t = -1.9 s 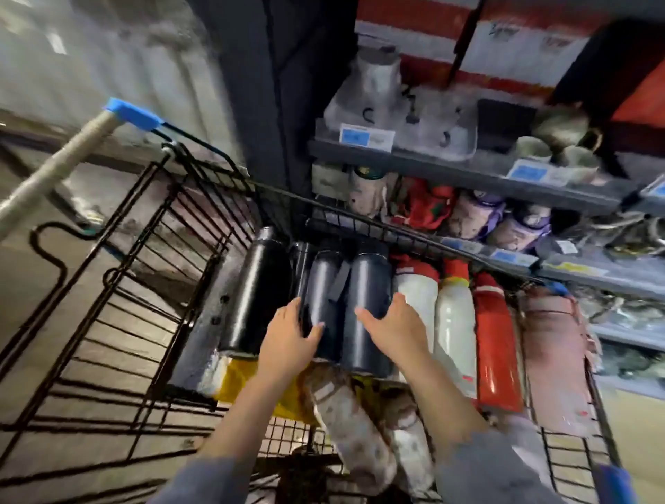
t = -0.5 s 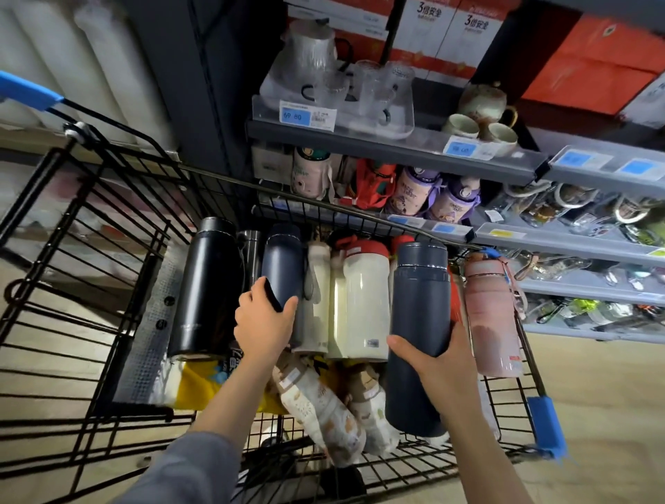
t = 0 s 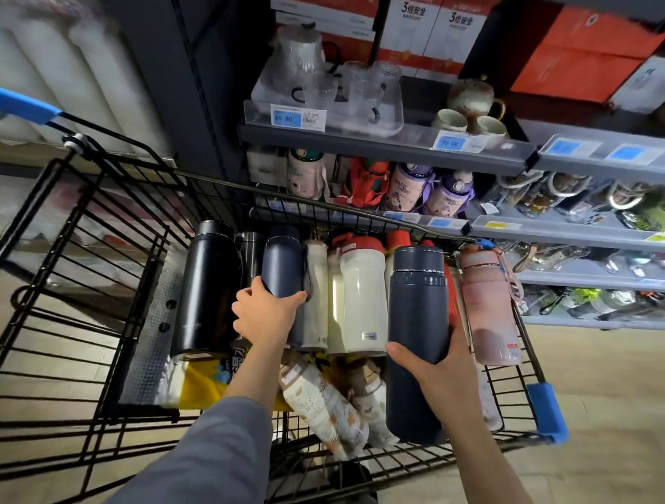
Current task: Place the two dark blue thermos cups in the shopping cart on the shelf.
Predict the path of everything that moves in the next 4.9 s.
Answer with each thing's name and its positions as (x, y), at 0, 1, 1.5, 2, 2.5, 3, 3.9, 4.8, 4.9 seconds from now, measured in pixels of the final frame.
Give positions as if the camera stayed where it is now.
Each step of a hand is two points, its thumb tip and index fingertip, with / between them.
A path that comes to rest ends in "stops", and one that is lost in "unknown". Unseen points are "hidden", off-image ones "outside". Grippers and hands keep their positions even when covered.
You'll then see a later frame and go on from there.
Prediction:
dark blue thermos with strap: (283, 283) (464, 352) outside outside outside hidden outside outside outside
dark blue thermos: (418, 343) (624, 401) outside outside outside hidden outside outside outside
left hand: (304, 290)/(257, 279) (520, 417)/(448, 335) outside outside outside unknown
right hand: (388, 344)/(433, 318) (592, 414)/(622, 376) outside outside outside unknown

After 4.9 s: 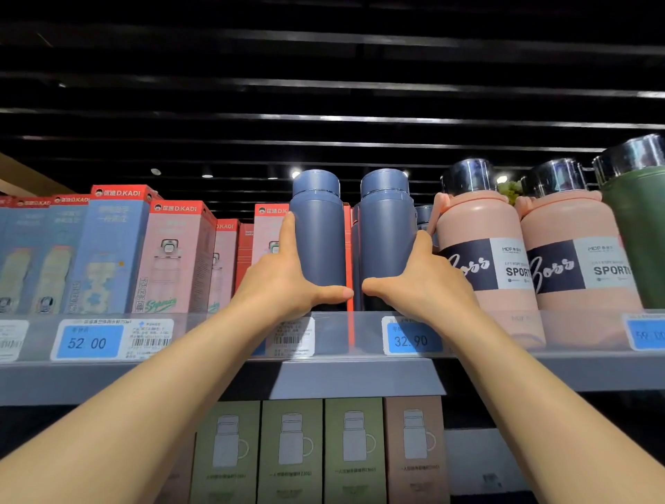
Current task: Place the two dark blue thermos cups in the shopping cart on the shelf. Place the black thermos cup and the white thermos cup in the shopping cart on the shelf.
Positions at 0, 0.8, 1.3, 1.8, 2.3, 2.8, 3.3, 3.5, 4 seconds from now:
left hand: (355, 291)/(290, 208) (315, 270)/(301, 231) unknown
right hand: (362, 283)/(412, 242) (373, 267)/(402, 228) unknown

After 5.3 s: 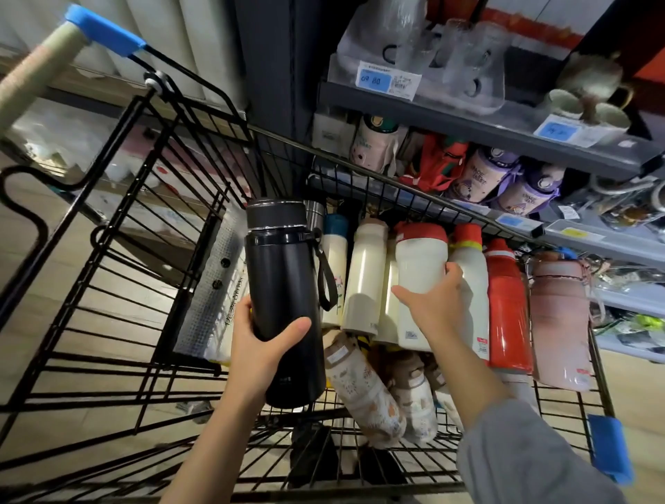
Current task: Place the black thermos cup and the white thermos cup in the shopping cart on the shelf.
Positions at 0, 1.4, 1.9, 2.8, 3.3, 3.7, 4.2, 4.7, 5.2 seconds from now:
black thermos: (285, 303) outside outside outside outside outside outside outside outside
white tumbler with wide red lid: (421, 286) outside outside hidden hidden hidden hidden hidden hidden
left hand: (310, 331)/(274, 289) outside outside outside outside outside outside outside outside
right hand: (397, 285)/(451, 262) outside outside unknown

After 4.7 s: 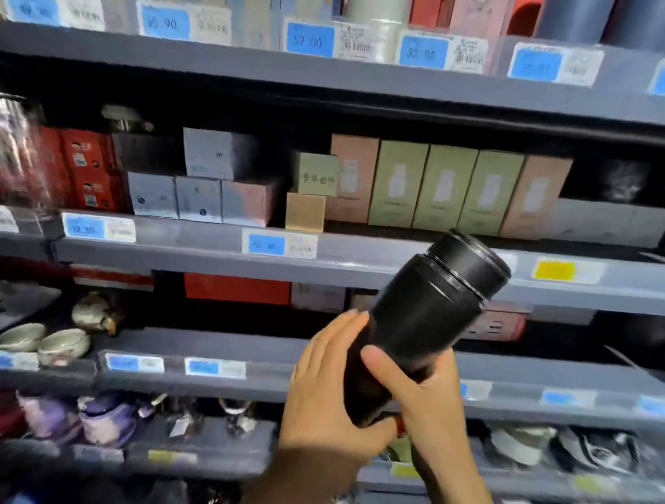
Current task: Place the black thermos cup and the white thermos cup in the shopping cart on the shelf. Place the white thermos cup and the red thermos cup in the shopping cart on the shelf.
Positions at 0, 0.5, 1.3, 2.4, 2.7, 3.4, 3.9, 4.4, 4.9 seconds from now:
black thermos: (421, 324) (461, 269) outside outside stops
left hand: (403, 418)/(377, 312) (435, 385)/(382, 287) (315, 232)/(301, 222) (312, 221)/(301, 230) (313, 224)/(302, 230) (259, 270)/(254, 243) outside outside outside
right hand: (349, 361)/(389, 316) (380, 322)/(452, 272) outside (443, 2)/outside outside (293, 242)/(298, 223) outside outside outside

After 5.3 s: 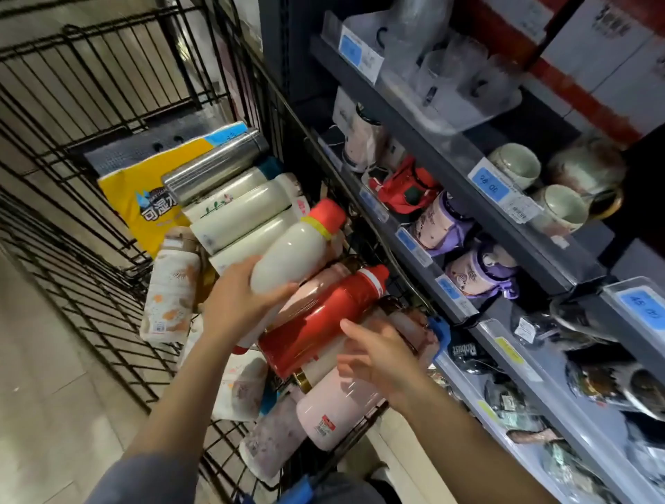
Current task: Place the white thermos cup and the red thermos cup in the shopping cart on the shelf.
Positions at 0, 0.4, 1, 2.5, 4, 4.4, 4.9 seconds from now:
white bottle with red cap and yellow ring: (286, 270) (197, 320) (193, 366) hidden hidden hidden hidden
left hand: (298, 283)/(275, 267) (209, 334)/(197, 313) (195, 383)/(197, 364) unknown
right hand: (336, 329)/(353, 330) (291, 292)/(362, 317) (299, 315)/(361, 311) unknown

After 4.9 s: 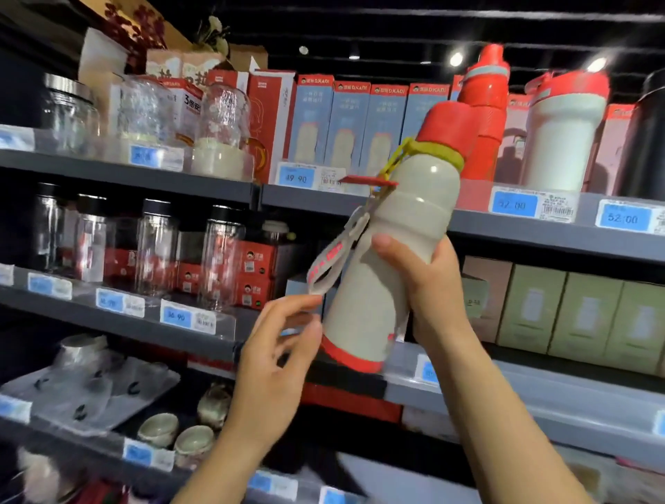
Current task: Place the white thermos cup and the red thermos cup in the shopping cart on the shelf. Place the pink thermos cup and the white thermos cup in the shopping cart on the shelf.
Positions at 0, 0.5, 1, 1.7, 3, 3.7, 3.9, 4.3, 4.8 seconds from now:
white bottle with red cap and yellow ring: (397, 239) (437, 49) (410, 108) (403, 113) hidden hidden hidden hidden hidden
left hand: (322, 326)/(328, 298) (312, 311)/(302, 299) (309, 313)/(303, 305) (307, 314)/(303, 306) unknown
right hand: (370, 244)/(383, 225) (392, 30)/(433, 57) (379, 118)/(424, 113) (368, 141)/(433, 115) outside outside outside outside outside

